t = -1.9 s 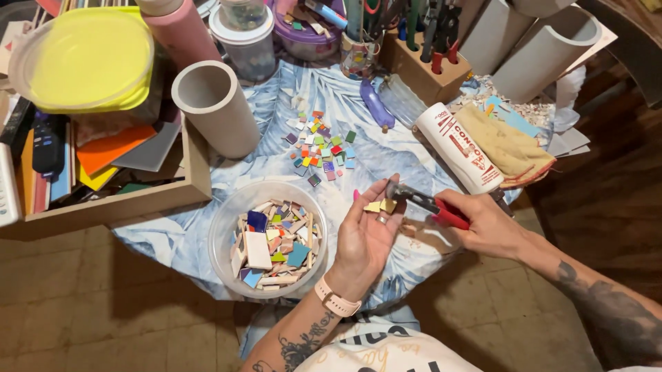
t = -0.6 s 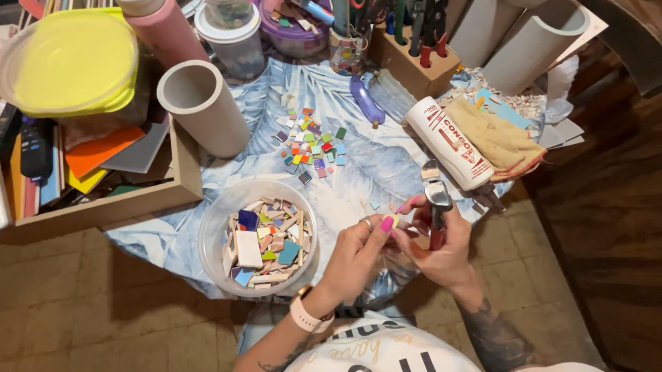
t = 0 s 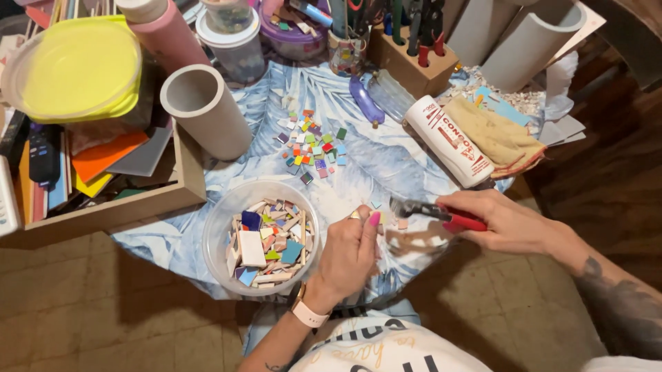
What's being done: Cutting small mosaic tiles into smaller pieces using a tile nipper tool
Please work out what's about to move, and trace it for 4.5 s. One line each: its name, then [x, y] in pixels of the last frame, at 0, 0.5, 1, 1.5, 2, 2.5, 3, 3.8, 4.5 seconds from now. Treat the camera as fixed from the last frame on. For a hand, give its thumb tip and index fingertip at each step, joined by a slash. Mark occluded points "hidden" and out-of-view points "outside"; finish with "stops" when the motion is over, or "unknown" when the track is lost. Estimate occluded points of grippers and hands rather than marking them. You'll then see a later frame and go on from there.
red-handled tile nipper: [437, 214] [425, 218] [425, 218] [426, 216] [425, 212] [426, 217] stops
left hand: [376, 217]/[369, 242] [380, 216]/[375, 244] [377, 211]/[373, 234] [378, 208]/[378, 226] [379, 206]/[378, 223] [376, 205]/[373, 225] stops
right hand: [452, 232]/[436, 204] [445, 234]/[429, 212] [453, 234]/[447, 224] [448, 236]/[438, 223] [448, 232]/[440, 220] [446, 237]/[425, 211] [441, 239]/[427, 218] [442, 238]/[432, 222] [439, 240]/[419, 210]

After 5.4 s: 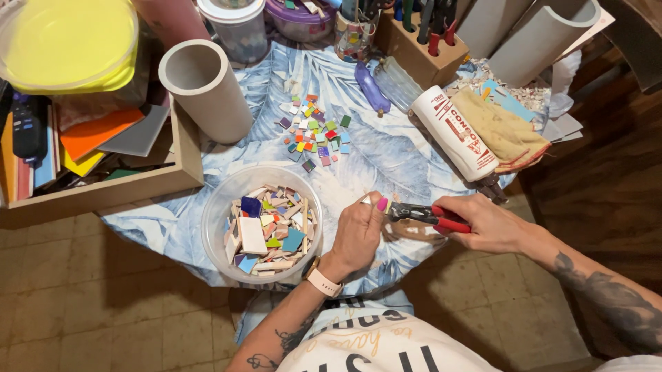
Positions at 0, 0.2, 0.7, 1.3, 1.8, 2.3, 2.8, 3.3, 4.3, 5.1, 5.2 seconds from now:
right hand: [446, 236]/[436, 220] [444, 236]/[428, 213] [446, 238]/[426, 208] [445, 241]/[436, 223] [446, 240]/[429, 212] [446, 240]/[427, 208] [446, 240]/[428, 211] [447, 242]/[432, 221] [445, 244]/[424, 212] stops

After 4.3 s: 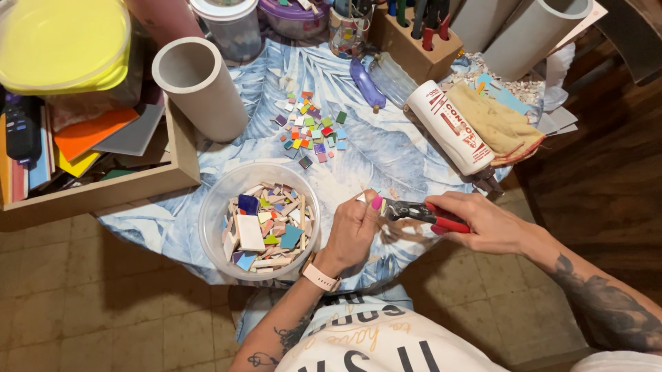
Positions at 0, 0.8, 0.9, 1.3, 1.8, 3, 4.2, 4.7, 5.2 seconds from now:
red-handled tile nipper: [425, 214] [424, 214] [424, 214] [425, 216] [423, 214] [442, 185] [433, 205] [423, 212] [424, 212]
left hand: [374, 204]/[373, 223] [379, 200]/[377, 220] [379, 201]/[377, 220] [380, 200]/[377, 219] [376, 205]/[375, 222] [380, 201]/[388, 220] [377, 204]/[385, 222] [374, 202]/[374, 224] [374, 202]/[373, 224]
right hand: [442, 237]/[420, 205] [439, 236]/[418, 204] [439, 236]/[418, 205] [439, 238]/[420, 210] [437, 235]/[419, 206] [405, 221]/[415, 192] [449, 225]/[433, 198] [440, 234]/[420, 204] [442, 235]/[427, 212]

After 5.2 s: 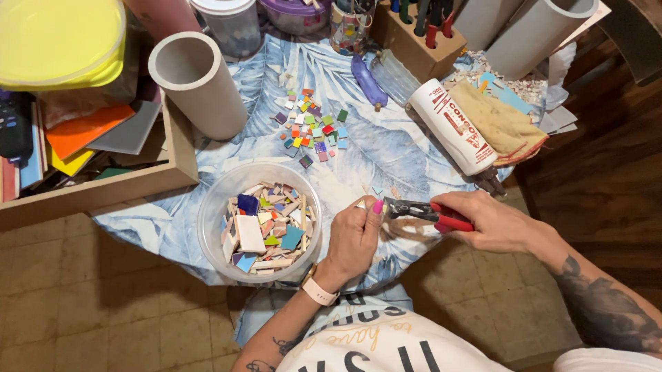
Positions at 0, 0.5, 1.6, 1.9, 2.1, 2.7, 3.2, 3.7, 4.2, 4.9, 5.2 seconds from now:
red-handled tile nipper: [427, 213] [431, 214] [433, 215] [430, 215] [429, 214] [448, 194] [441, 190] [400, 193] [407, 196] [424, 185] [425, 192]
left hand: [378, 204]/[376, 226] [383, 209]/[382, 227] [385, 209]/[384, 227] [384, 208]/[382, 226] [383, 209]/[381, 226] [377, 211]/[390, 213] [383, 229]/[396, 199] [387, 230]/[395, 207] [394, 219]/[395, 228] [372, 194]/[365, 217] [377, 197]/[372, 213]
right hand: [445, 236]/[430, 213] [449, 235]/[441, 220] [450, 237]/[445, 224] [451, 234]/[445, 224] [451, 234]/[442, 222] [436, 222]/[432, 216] [396, 223]/[413, 196] [384, 216]/[396, 193] [398, 229]/[404, 192] [438, 203]/[426, 179] [440, 208]/[426, 184]

